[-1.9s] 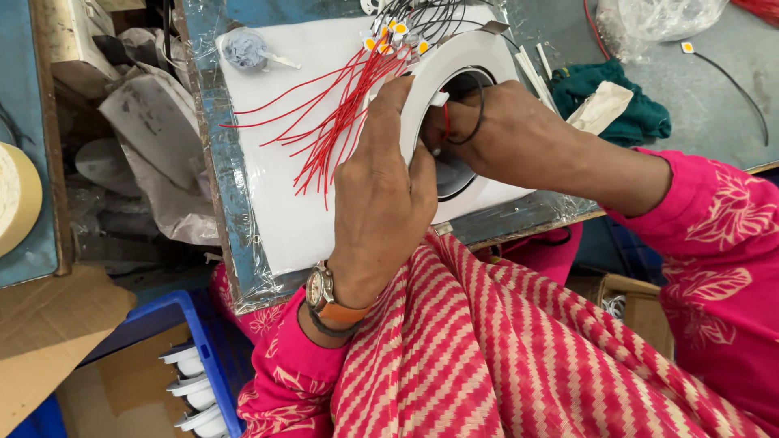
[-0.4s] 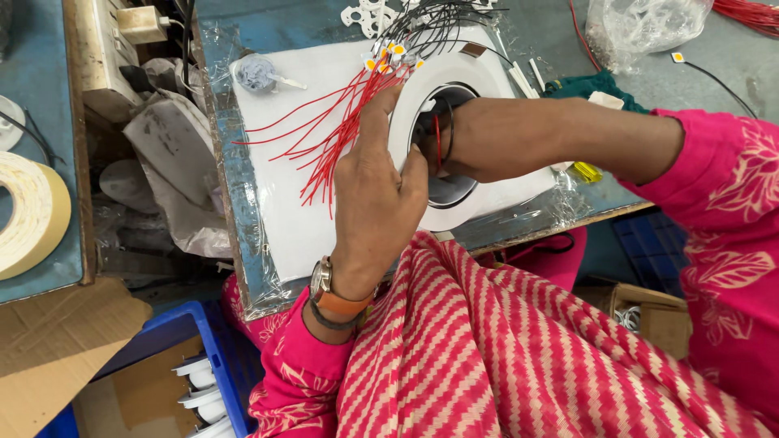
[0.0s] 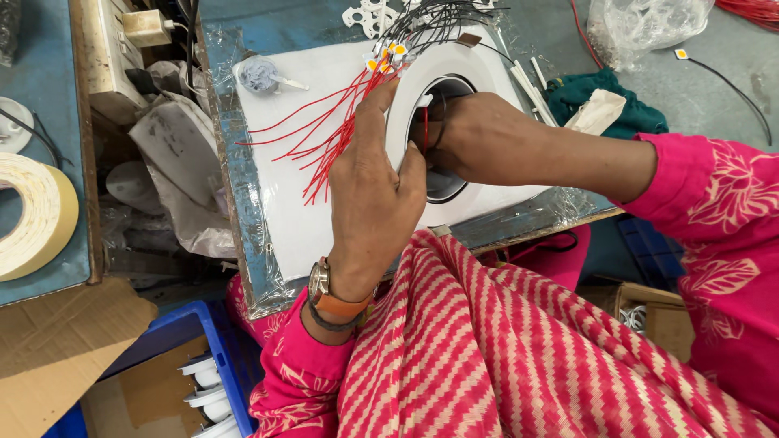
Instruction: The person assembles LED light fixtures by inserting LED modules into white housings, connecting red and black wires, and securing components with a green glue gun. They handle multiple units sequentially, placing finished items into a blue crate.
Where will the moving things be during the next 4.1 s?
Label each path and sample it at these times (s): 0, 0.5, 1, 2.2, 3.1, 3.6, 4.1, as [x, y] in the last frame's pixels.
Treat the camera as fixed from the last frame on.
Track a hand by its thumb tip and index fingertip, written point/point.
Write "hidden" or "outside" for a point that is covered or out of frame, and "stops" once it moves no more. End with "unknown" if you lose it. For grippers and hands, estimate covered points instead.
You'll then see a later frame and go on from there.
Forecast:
white round light housing: [448, 134] [456, 133] [458, 125] [450, 144] [446, 127] [474, 146] [432, 128]
LED module with red and black wires: [428, 129] [421, 135] [442, 137] [431, 152] [438, 146] [449, 154] [424, 158]
left hand: [408, 144]/[385, 79] [405, 149]/[381, 82] [400, 137]/[371, 79] [408, 149]/[389, 96] [398, 140]/[370, 91] [436, 171]/[407, 117] [387, 118]/[385, 77]
right hand: [433, 158]/[430, 146] [455, 166]/[460, 159] [541, 176]/[537, 158] [538, 266]/[527, 240] [478, 187]/[493, 171] [477, 199]/[497, 161] [471, 199]/[461, 209]

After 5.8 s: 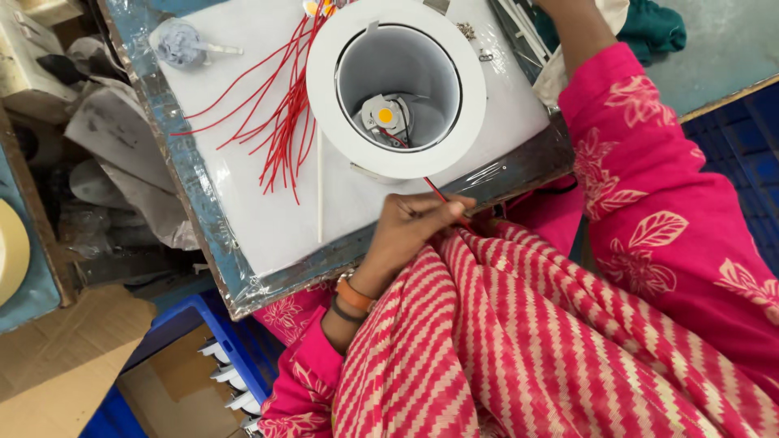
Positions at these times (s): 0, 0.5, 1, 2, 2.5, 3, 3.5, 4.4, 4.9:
thin white wire sleeve: hidden [573, 130] [589, 168] [589, 164] [546, 183] [526, 197] hidden hidden hidden
left hand: [456, 208]/[466, 209] [491, 204]/[496, 191] [490, 198]/[495, 186] [492, 200]/[495, 189] [496, 202]/[500, 190] [460, 196]/[472, 175] [398, 197]/[369, 171] [425, 144]/[400, 149] [431, 131]/[408, 142]

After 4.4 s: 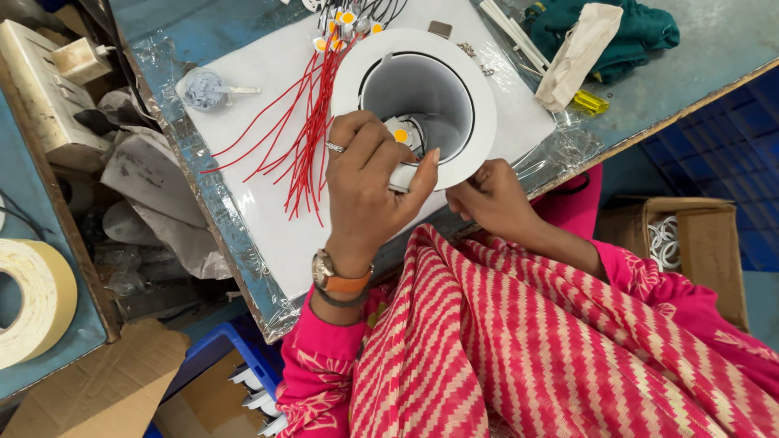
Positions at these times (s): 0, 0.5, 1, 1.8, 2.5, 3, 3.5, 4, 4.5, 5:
white round light housing: [414, 109] [416, 103] [418, 103] [400, 146] [387, 144] [408, 133] [394, 141] stops
LED module with red and black wires: [400, 135] [406, 131] [407, 131] [385, 155] [374, 157] hidden hidden hidden hidden hidden
left hand: [432, 153]/[407, 159] [438, 140]/[416, 152] [438, 143]/[419, 154] [405, 223]/[404, 195] [417, 235]/[397, 201] [418, 138]/[412, 145] [412, 149]/[409, 147] [420, 147]/[411, 146] [416, 152]/[404, 154] [410, 150]/[403, 148]
right hand: [447, 182]/[451, 198] [453, 175]/[454, 163] [450, 173]/[449, 172] [457, 212]/[443, 205] [443, 207]/[432, 194] [442, 202]/[435, 201] [434, 211]/[429, 199] [466, 222]/[459, 210] [495, 245]/[487, 241] [498, 249]/[494, 248]

